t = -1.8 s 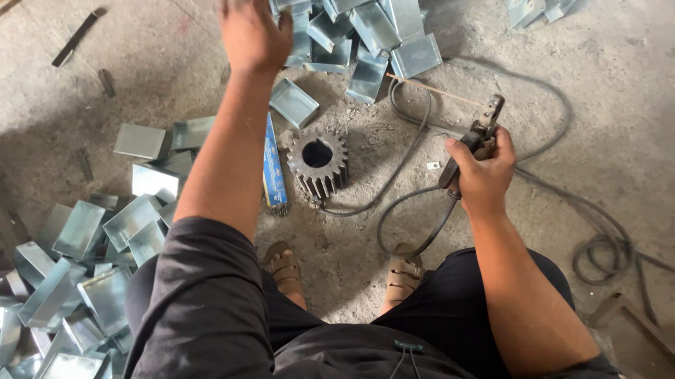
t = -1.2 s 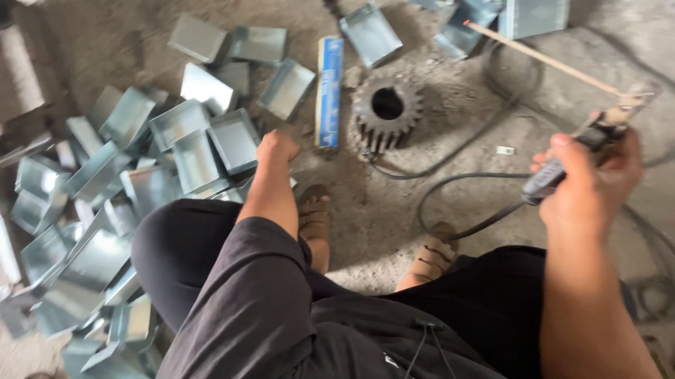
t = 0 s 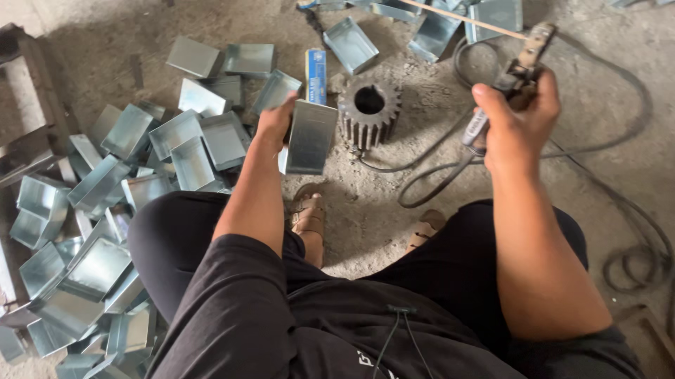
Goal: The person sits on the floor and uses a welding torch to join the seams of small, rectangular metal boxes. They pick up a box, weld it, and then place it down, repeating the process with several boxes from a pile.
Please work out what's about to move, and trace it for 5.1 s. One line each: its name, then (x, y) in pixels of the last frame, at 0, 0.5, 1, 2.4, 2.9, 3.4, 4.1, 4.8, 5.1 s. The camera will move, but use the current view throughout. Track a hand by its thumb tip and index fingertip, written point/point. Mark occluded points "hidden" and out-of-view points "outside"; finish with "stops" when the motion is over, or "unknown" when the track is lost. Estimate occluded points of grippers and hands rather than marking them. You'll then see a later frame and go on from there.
welding electrode holder with rod: (510, 86) (486, 95) (466, 122) (467, 117) (465, 119) (462, 119) (465, 117) (478, 115) (480, 112)
small rectangular galvanized metal box: (308, 137) (345, 84) (367, 90) (365, 91) (368, 82) (369, 81) (374, 77) (358, 69) (361, 74)
left hand: (296, 95)/(292, 107) (360, 97)/(365, 84) (359, 86)/(369, 73) (350, 89)/(358, 70) (352, 83)/(362, 65) (352, 84)/(364, 64) (351, 77)/(359, 69) (350, 101)/(355, 89) (349, 80)/(350, 66)
right hand: (482, 89)/(510, 82) (459, 100)/(488, 98) (442, 122)/(466, 118) (442, 122)/(471, 116) (442, 124)/(469, 120) (440, 126)/(466, 124) (443, 124)/(465, 118) (452, 118)/(480, 115) (453, 115)/(480, 113)

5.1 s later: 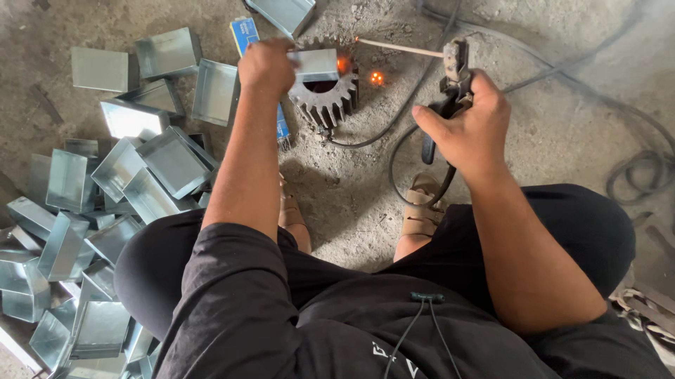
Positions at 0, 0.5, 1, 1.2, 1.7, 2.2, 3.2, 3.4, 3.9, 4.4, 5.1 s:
welding electrode holder with rod: (448, 98) (437, 102) (434, 104) (438, 101) (445, 96) (444, 98) (452, 97) (445, 93) stops
small rectangular galvanized metal box: (306, 65) (320, 75) (324, 74) (323, 75) (321, 77) (319, 76) (307, 48) (320, 74) (321, 72) (323, 70) (323, 59)
left hand: (295, 75)/(292, 58) (303, 77)/(314, 57) (305, 77)/(316, 61) (308, 61)/(305, 52) (311, 63)/(313, 57) (303, 76)/(315, 52) (297, 53)/(286, 32) (326, 79)/(324, 56) (308, 73)/(302, 56) (312, 73)/(304, 57) (297, 55)/(294, 31)

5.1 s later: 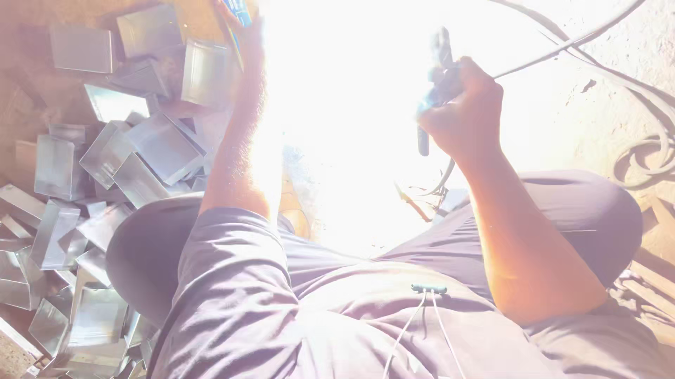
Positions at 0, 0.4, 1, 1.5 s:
welding electrode holder with rod: (438, 88) (459, 82) (443, 84) (432, 95)
small rectangular galvanized metal box: (312, 47) (312, 40) (297, 41) (316, 64)
left hand: (285, 42)/(280, 17) (308, 69)/(294, 14) (272, 54)/(280, 19) (300, 63)/(308, 50)
right hand: (417, 100)/(436, 84) (429, 91)/(455, 83) (412, 96)/(441, 84) (405, 103)/(434, 89)

